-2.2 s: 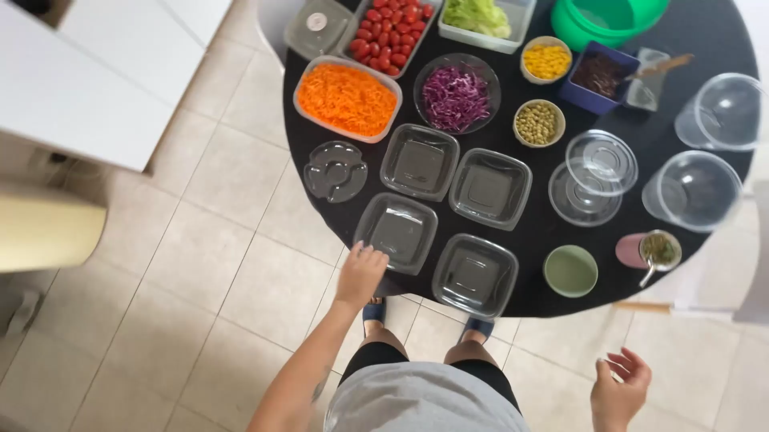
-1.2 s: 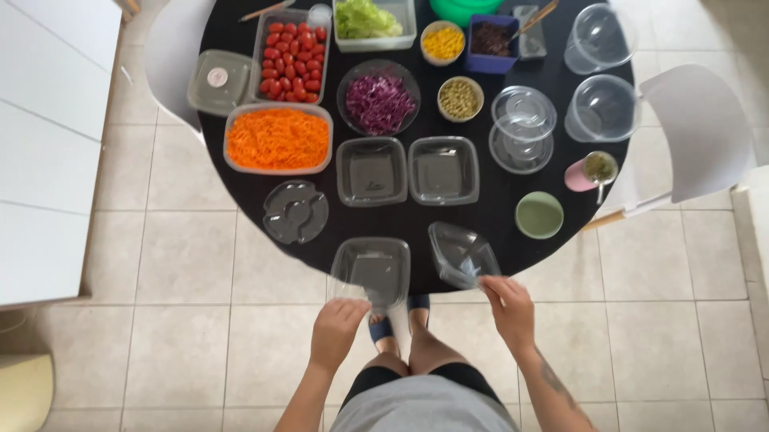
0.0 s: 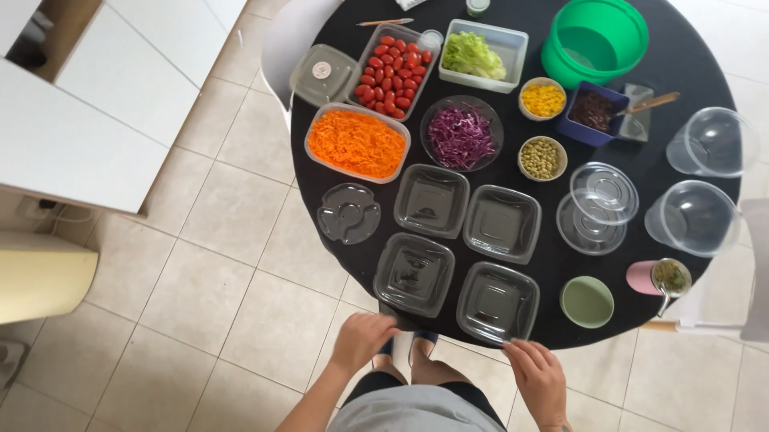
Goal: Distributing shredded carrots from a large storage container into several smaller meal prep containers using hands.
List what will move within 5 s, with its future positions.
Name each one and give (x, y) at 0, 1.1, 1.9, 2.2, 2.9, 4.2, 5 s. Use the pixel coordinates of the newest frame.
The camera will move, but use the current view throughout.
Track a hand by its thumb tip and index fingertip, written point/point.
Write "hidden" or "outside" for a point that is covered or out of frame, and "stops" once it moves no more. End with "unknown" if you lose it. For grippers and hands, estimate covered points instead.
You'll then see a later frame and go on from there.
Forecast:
left hand: (398, 331)/(393, 328) (291, 176)/(285, 165) (277, 162)/(275, 156) (275, 159)/(274, 153) (331, 22)/(332, 21) (308, 78)/(313, 68) (267, 126)/(272, 122)
right hand: (506, 357)/(507, 346) (335, 141)/(337, 116) (352, 146)/(351, 126) (348, 143)/(352, 122) (361, 150)/(359, 125) (350, 130)/(363, 107) (335, 113)/(356, 104)

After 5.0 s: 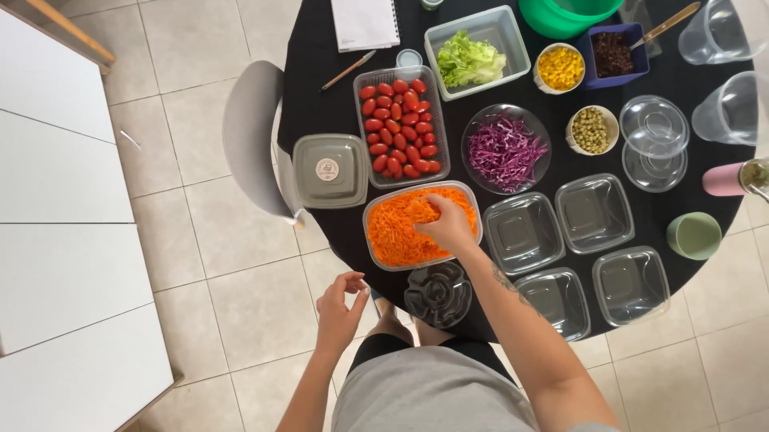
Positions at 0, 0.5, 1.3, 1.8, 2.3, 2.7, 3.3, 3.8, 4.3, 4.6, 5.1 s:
handful of shredded carrots: (422, 214) (516, 220) (506, 226) (504, 228) (504, 228) (504, 228) (504, 228) hidden hidden hidden hidden
handful of shredded carrots: hidden hidden hidden hidden (407, 226) (423, 225) (521, 238) hidden hidden hidden hidden
left hand: (366, 291)/(363, 280) (418, 289)/(414, 278) (432, 304)/(430, 293) (392, 324)/(392, 313) (385, 317)/(382, 306) (397, 300)/(394, 289) (458, 293)/(459, 282) (451, 294)/(452, 284) (420, 307)/(420, 297) (405, 309)/(407, 306) (401, 306)/(403, 301)
right hand: (415, 226)/(421, 198) (512, 225)/(517, 204) (502, 249)/(518, 215) (396, 247)/(385, 220) (413, 237)/(401, 222) (419, 234)/(414, 213) (516, 246)/(519, 226) (519, 259)/(520, 231) (419, 246)/(414, 217) (414, 234)/(401, 231) (421, 234)/(411, 225)

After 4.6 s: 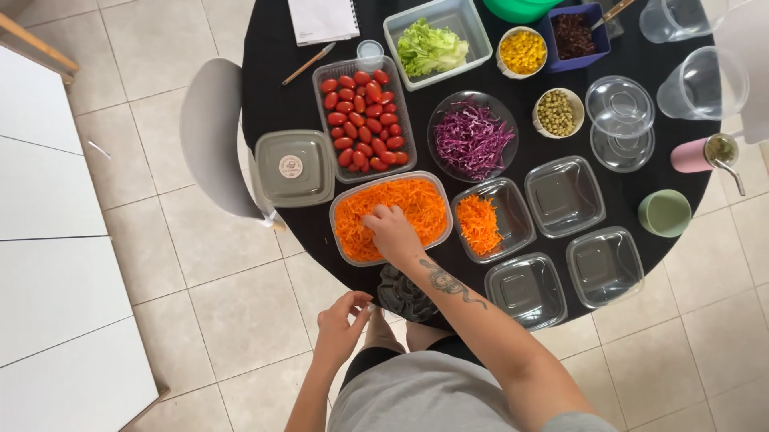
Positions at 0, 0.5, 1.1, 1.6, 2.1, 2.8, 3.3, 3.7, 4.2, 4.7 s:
handful of shredded carrots: hidden (380, 222) (399, 220) (495, 219) (490, 223) hidden hidden hidden hidden hidden
left hand: (369, 306)/(373, 303) (365, 303)/(368, 298) (380, 298)/(381, 289) (430, 257)/(434, 251) (480, 221)/(491, 209) (480, 223)/(487, 212) (480, 227)/(487, 205) (492, 211)/(495, 210) (488, 230)/(494, 206) (488, 225)/(481, 211)
right hand: (381, 229)/(367, 227) (387, 229)/(377, 221) (396, 227)/(392, 212) (488, 228)/(489, 210) (488, 236)/(494, 218) (482, 239)/(481, 230) (492, 245)/(498, 227) (470, 247)/(504, 215) (486, 235)/(494, 224) (489, 248)/(488, 238)

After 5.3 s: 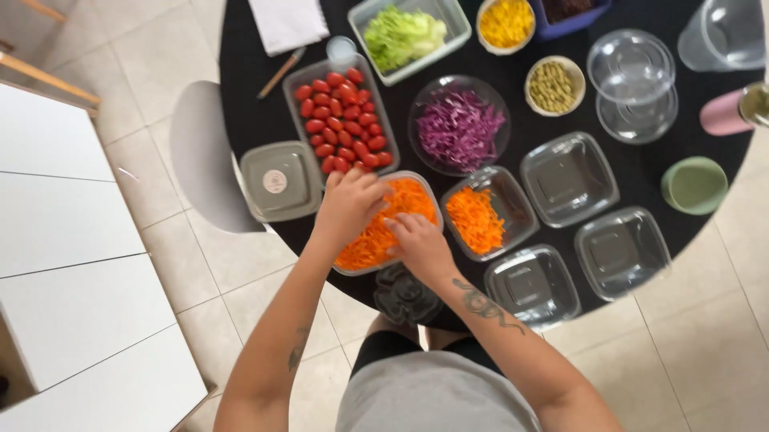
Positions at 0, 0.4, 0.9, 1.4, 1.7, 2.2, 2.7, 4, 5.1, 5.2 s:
handful of shredded carrots: hidden (381, 232) (457, 223) (473, 218) hidden hidden hidden hidden hidden hidden
left hand: (386, 204)/(386, 196) (360, 267)/(364, 256) (381, 248)/(389, 240) (463, 216)/(468, 206) (476, 212)/(476, 203) (468, 224)/(472, 218) (475, 222)/(478, 222) (491, 207)/(493, 208) (452, 189)/(452, 170) (405, 180)/(402, 164)
right hand: (392, 247)/(389, 224) (383, 235)/(376, 229) (447, 228)/(453, 212) (472, 231)/(473, 212) (483, 248)/(476, 229) (485, 251)/(474, 231) (494, 264)/(478, 231) (462, 257)/(492, 218) (459, 251)/(460, 229) (432, 238)/(421, 220)

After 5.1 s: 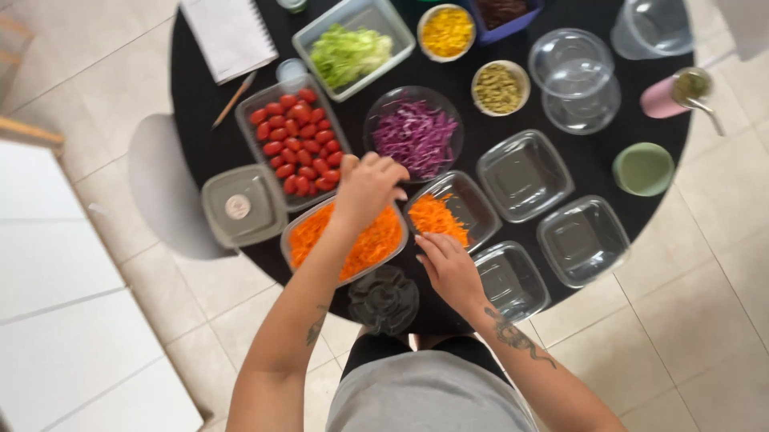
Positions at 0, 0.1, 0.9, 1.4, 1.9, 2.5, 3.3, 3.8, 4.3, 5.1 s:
handful of shredded carrots: hidden hidden (330, 238) (335, 229) (335, 232) (409, 268) (473, 283) stops
left hand: (405, 197)/(402, 179) (354, 196)/(348, 181) (277, 357)/(274, 349) (295, 370)/(295, 364) (364, 371)/(371, 364) (364, 293)/(394, 264) (457, 311)/(448, 296) (469, 315)/(459, 299) (405, 339)/(405, 329) (326, 353)/(332, 346)
right hand: (417, 258)/(415, 236) (390, 248)/(376, 232) (326, 259)/(318, 243) (332, 250)/(319, 232) (325, 257)/(320, 235) (406, 288)/(408, 259) (471, 304)/(479, 277) (490, 321)/(480, 297) (381, 287)/(368, 278) (308, 272)/(297, 263)

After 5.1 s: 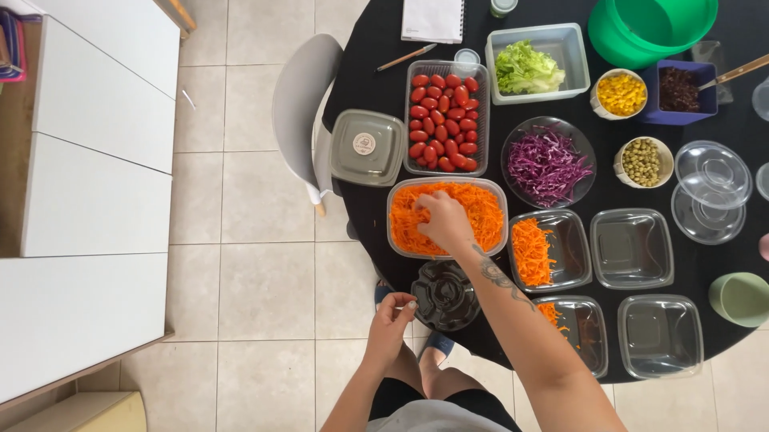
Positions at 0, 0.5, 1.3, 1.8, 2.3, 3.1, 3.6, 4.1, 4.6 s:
handful of shredded carrots: (422, 215) (456, 213) (602, 341) (565, 345) (568, 349) hidden hidden hidden hidden
handful of shredded carrots: hidden hidden hidden hidden hidden hidden (436, 223) (448, 210) (459, 215)
left hand: (412, 303)/(415, 302) (424, 309)/(426, 307) (557, 296)/(551, 286) (559, 360)/(575, 347) (567, 355)/(572, 355) (498, 339)/(504, 334) (433, 312)/(438, 308) (429, 297)/(432, 292) (434, 196)/(447, 197)
right hand: (421, 225)/(417, 212) (449, 218)/(447, 206) (584, 352)/(597, 332) (555, 366)/(570, 350) (558, 368)/(565, 357) (476, 257)/(474, 237) (436, 243)/(429, 214) (443, 216)/(443, 202) (454, 222)/(457, 202)

